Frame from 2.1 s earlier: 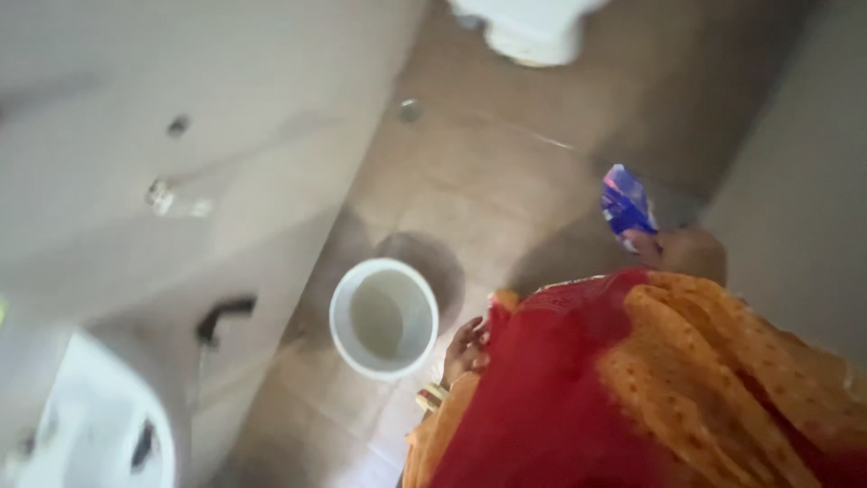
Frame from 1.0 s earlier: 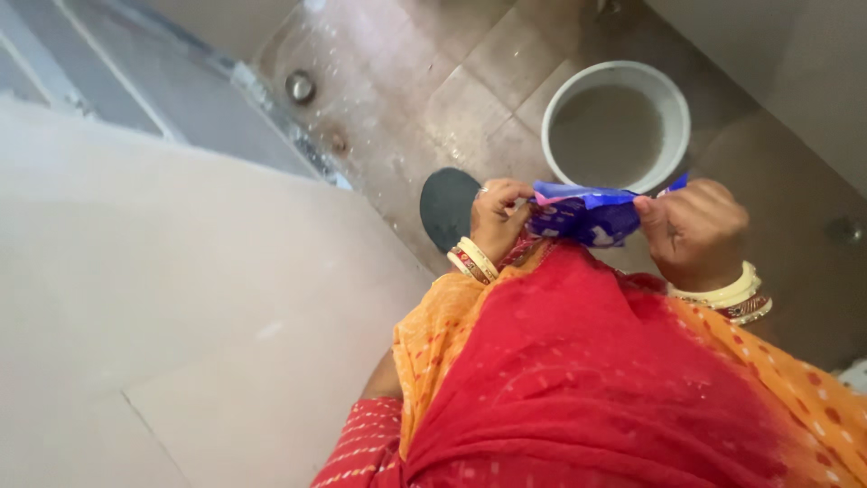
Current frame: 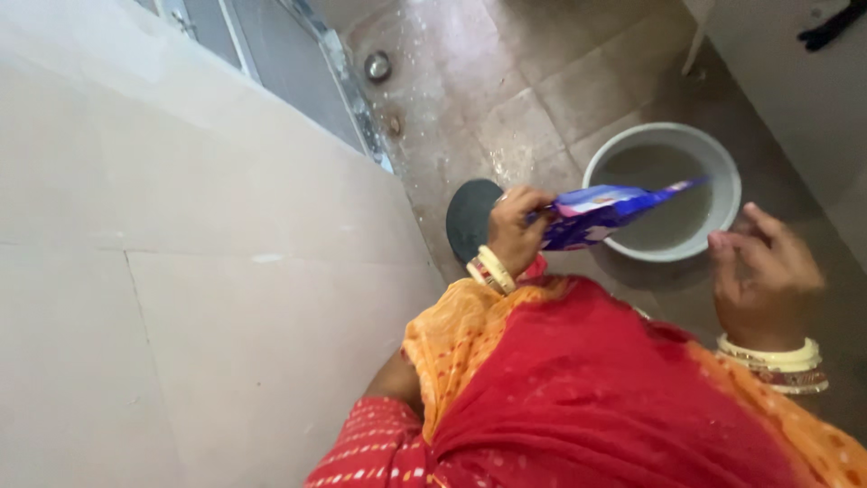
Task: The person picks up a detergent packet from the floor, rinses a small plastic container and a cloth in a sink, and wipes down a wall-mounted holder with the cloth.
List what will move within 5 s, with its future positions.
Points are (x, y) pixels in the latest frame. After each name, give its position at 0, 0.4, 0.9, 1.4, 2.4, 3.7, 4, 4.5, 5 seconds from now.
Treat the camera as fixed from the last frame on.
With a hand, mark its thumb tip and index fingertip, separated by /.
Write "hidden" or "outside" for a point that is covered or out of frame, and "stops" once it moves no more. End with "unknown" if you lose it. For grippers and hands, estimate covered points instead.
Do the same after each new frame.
blue detergent packet: (603, 216) (577, 157) (552, 25) outside outside outside outside outside outside
left hand: (553, 216)/(558, 202) (531, 166)/(534, 155) (508, 44)/(510, 31) outside outside outside outside outside outside
right hand: (720, 240)/(729, 248) (753, 207)/(763, 214) (722, 36)/(735, 37) outside outside outside outside outside outside

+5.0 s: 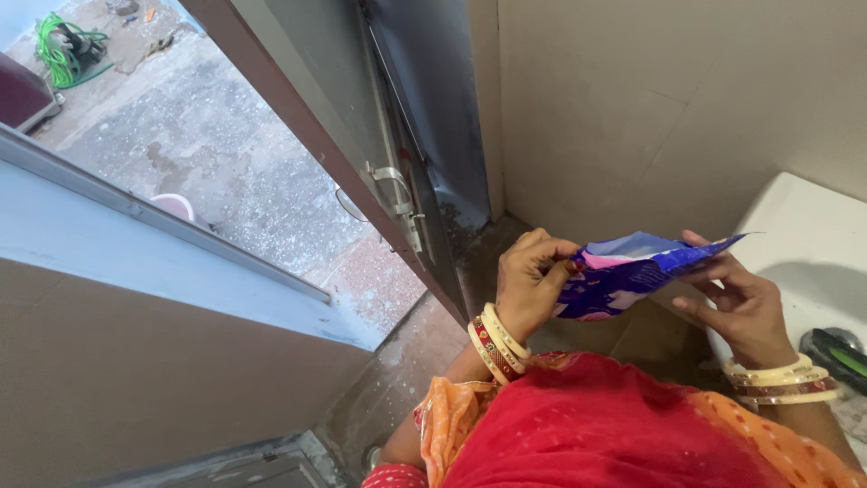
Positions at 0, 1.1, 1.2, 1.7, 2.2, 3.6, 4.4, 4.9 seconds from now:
blue detergent packet: (626, 274) (631, 243) (632, 222) (667, 133) (623, 219) (617, 238) (618, 230) (683, 25)
left hand: (573, 262)/(579, 251) (570, 220)/(572, 209) (571, 198)/(576, 196) (616, 100)/(620, 92) (604, 185)/(619, 169) (597, 206)/(609, 198) (624, 162)/(630, 162) outside
right hand: (681, 304)/(688, 284) (695, 258)/(695, 239) (700, 238)/(702, 217) (739, 129)/(740, 120) (677, 225)/(681, 226) (676, 242)/(678, 247) (637, 255)/(645, 262) (683, 227)/(682, 217)

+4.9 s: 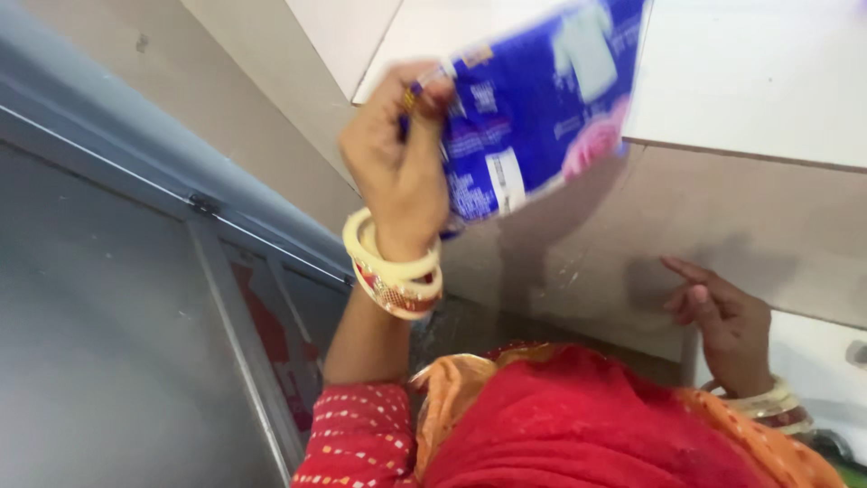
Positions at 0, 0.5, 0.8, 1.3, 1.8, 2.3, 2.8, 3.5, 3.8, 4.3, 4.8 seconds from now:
blue detergent packet: (535, 108) (473, 8) outside outside outside hidden hidden hidden hidden hidden hidden
right hand: (702, 287)/(674, 262) (707, 291)/(690, 273) (710, 306)/(695, 288) (703, 315)/(696, 294) (722, 370)/(719, 364) outside outside outside outside outside outside

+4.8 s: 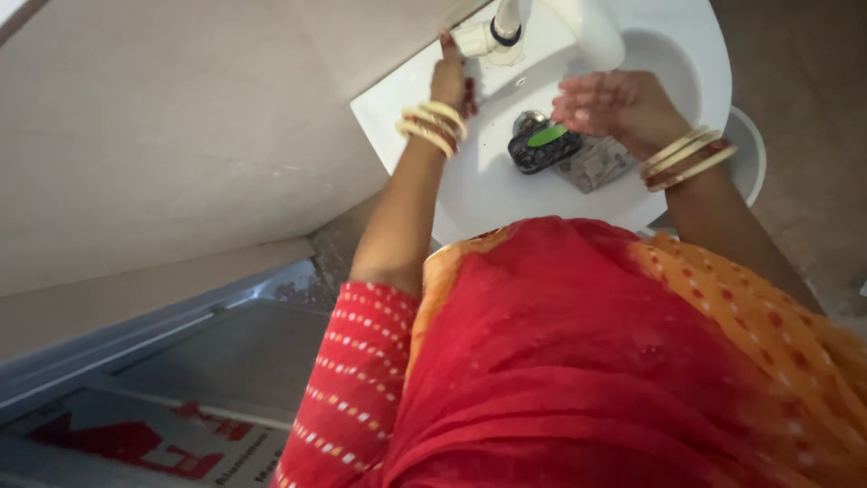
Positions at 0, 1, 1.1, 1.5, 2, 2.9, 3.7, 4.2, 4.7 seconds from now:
black perforated soap dish: (545, 146) (535, 164) (539, 168) (543, 165) (597, 101) (664, 100) (665, 110) (630, 131) (590, 139)
green soap bar: (546, 136) (536, 145) (540, 149) (548, 142) (627, 78) (702, 94) (699, 113) (666, 126) (661, 119)
left hand: (446, 33)/(462, 54) (496, 151)/(505, 159) (508, 163)/(506, 164) (521, 164)/(524, 156) (581, 126)/(589, 75) (485, 34)/(443, 34) (468, 55)/(457, 35) (579, 140)/(555, 77) (547, 168)/(565, 116)
right hand: (575, 113)/(569, 86) (555, 142)/(553, 139) (561, 144)/(559, 142) (571, 147)/(571, 144) (636, 93)/(641, 70) (681, 102)/(693, 96) (680, 115)/(683, 114) (645, 133)/(653, 121) (603, 140)/(611, 96)

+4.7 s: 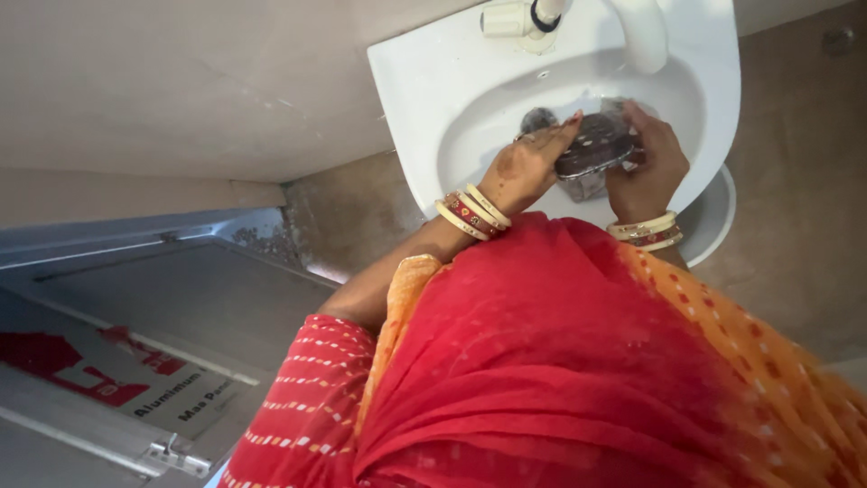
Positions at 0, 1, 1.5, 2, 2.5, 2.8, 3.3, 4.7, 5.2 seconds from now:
black perforated soap dish: (596, 145) (542, 103) (531, 91) (528, 127) (539, 131) (518, 129) (556, 156) (587, 157) (590, 153)
green soap bar: (668, 141) (663, 120) (619, 136) (609, 136) (638, 136) (618, 154) (569, 161) (590, 134) (586, 131)
left hand: (548, 163)/(579, 115) (503, 100)/(493, 52) (502, 116)/(479, 58) (522, 136)/(517, 140) (498, 132)/(520, 102) (508, 136)/(504, 124) (534, 134)/(540, 144) (548, 142)/(570, 150) (559, 144)/(565, 147)
right hand: (608, 149)/(628, 106) (650, 120)/(709, 86) (623, 128)/(647, 94) (606, 135)/(636, 90) (626, 142)/(656, 105) (618, 152)/(638, 119) (585, 142)/(600, 101) outside outside

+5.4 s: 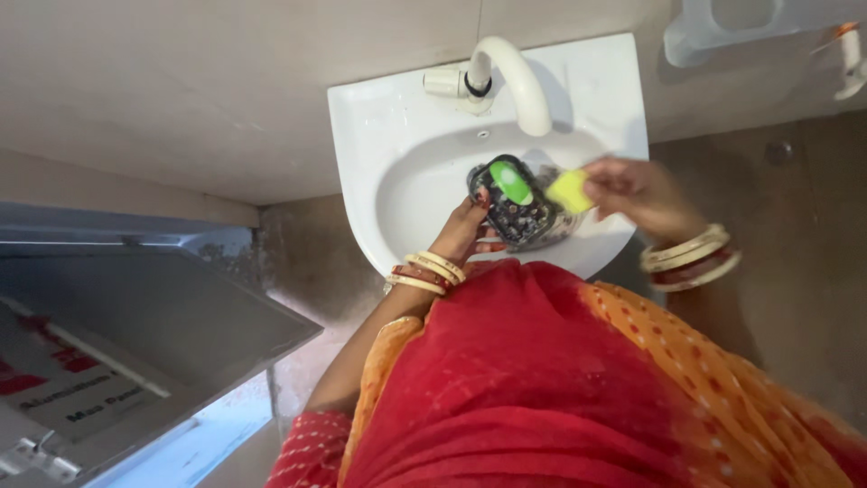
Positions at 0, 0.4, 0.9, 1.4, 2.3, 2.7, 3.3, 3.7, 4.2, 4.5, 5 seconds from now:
black perforated soap dish: (512, 202) (455, 168) (385, 120) stops
green soap bar: (511, 182) (449, 155) (373, 112) stops
yellow soap piece: (570, 191) (470, 180) (402, 114) stops
grey patterned cloth: (555, 224) (555, 224) (555, 224) (555, 224) (529, 217) (524, 221) (508, 230) (491, 228) (503, 233) (536, 256) (498, 211)
left hand: (486, 190)/(496, 197) (432, 168)/(449, 171) (402, 130)/(400, 137) (425, 181)/(430, 171) (448, 178)/(460, 164) (464, 193)/(466, 190) (499, 214)/(518, 210) (486, 193)/(487, 182) (509, 216)/(500, 212) (548, 265)/(544, 261) (536, 202)/(514, 211)
right hand: (585, 191)/(573, 179) (562, 209)/(564, 190) (602, 170)/(624, 146) (807, 15)/(785, 23) (540, 184)/(553, 171) (538, 202)/(536, 200) (531, 207)/(519, 205) (509, 197)/(502, 196) (543, 185)/(481, 199) (555, 223)/(496, 242) (484, 222)/(483, 205)

